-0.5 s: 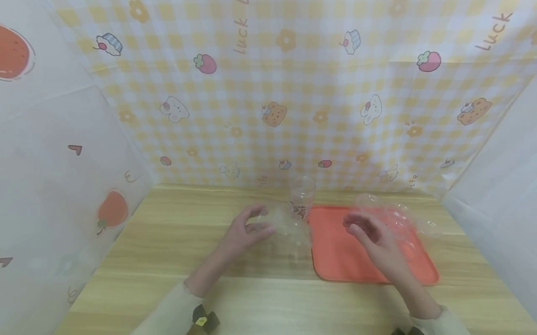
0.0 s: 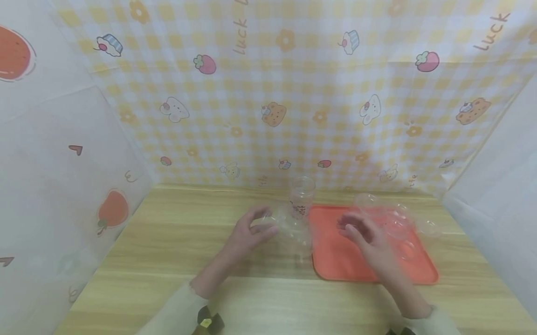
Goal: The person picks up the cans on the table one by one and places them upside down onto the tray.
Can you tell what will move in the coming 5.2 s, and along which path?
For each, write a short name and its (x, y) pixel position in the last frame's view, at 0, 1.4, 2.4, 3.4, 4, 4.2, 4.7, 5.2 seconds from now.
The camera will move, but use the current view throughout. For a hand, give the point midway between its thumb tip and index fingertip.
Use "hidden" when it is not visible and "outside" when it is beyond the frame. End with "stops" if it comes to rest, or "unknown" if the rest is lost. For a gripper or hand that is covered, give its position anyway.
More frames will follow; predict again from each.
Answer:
plain clear plastic can: (289, 229) (298, 229) (304, 227) (309, 227) (316, 228) (318, 228) (324, 227) (327, 228)
left hand: (270, 218) (275, 220) (281, 220) (276, 215) (275, 209) (275, 207) (277, 200) (278, 196)
right hand: (343, 224) (332, 225) (321, 223) (325, 224) (335, 224) (338, 224) (340, 223) (344, 222)

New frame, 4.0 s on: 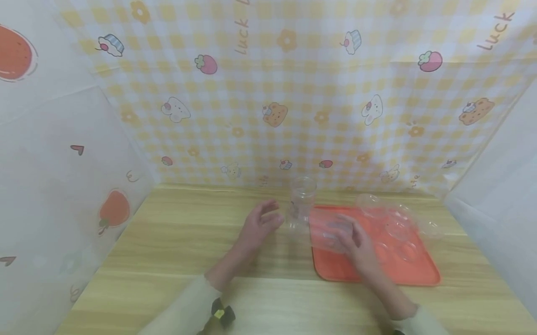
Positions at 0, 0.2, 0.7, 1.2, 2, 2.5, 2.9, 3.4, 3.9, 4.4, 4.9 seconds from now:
plain clear plastic can: (317, 229) (319, 229) (325, 228) (329, 229) (330, 231) (331, 234) (331, 234) (331, 235) (332, 236) (333, 235) (336, 233)
left hand: (276, 209) (276, 207) (278, 200) (279, 197) (284, 191) (290, 190) (296, 186) (304, 183) (305, 184) unknown

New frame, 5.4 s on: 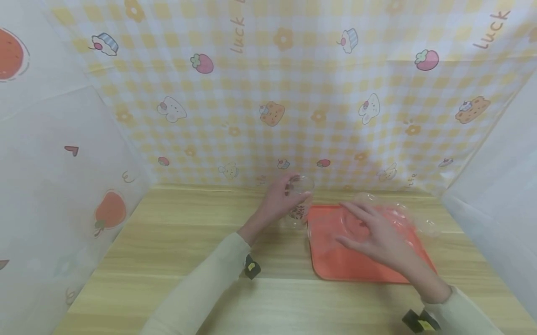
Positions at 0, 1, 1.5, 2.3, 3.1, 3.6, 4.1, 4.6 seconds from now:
plain clear plastic can: (337, 230) (332, 224) (329, 221) (327, 216) (328, 212) stops
right hand: (335, 221) (330, 213) (326, 210) (322, 203) (318, 196) (317, 196) (317, 196) (320, 193)

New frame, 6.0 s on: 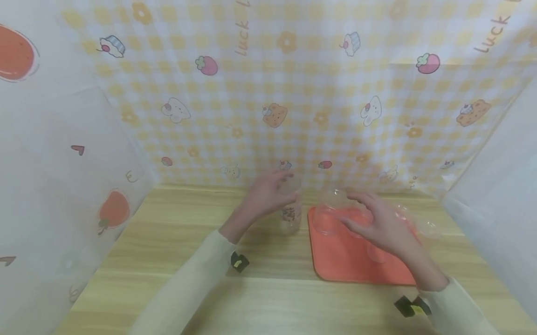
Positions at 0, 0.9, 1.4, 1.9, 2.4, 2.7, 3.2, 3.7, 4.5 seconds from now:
clear plastic can with white label: (289, 206) (285, 214) (285, 218) (285, 219) (284, 222) (284, 224) (285, 224) (290, 221) (300, 222)
left hand: (294, 186) (287, 188) (280, 193) (275, 194) (268, 197) (265, 199) (262, 201) (264, 201) (273, 202)
right hand: (342, 208) (345, 218) (344, 221) (343, 223) (342, 224) (341, 225) (338, 227) (340, 224) (334, 224)

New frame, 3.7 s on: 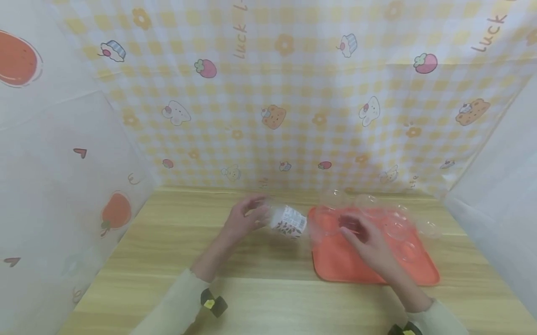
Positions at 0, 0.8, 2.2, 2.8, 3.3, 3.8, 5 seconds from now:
clear plastic can with white label: (289, 221) (299, 223) (309, 220) (319, 212) (323, 214) (326, 214) (331, 216)
left hand: (264, 202) (272, 203) (275, 205) (265, 208) (254, 216) (244, 220) (231, 222)
right hand: (339, 224) (333, 224) (330, 218) (345, 211) (349, 211) (353, 211) (358, 210)

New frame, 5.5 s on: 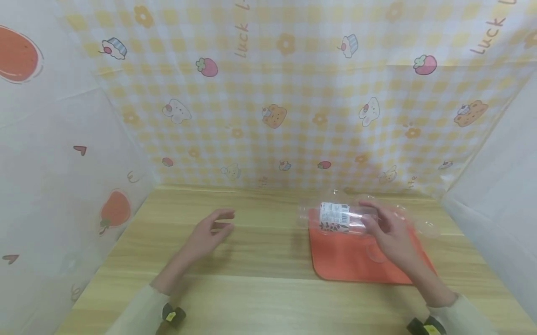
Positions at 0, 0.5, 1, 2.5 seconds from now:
clear plastic can with white label: (334, 218) (338, 221) (341, 225) (347, 236)
left hand: (230, 221) (226, 220) (222, 222) (217, 223)
right hand: (359, 211) (361, 211) (359, 213) (333, 218)

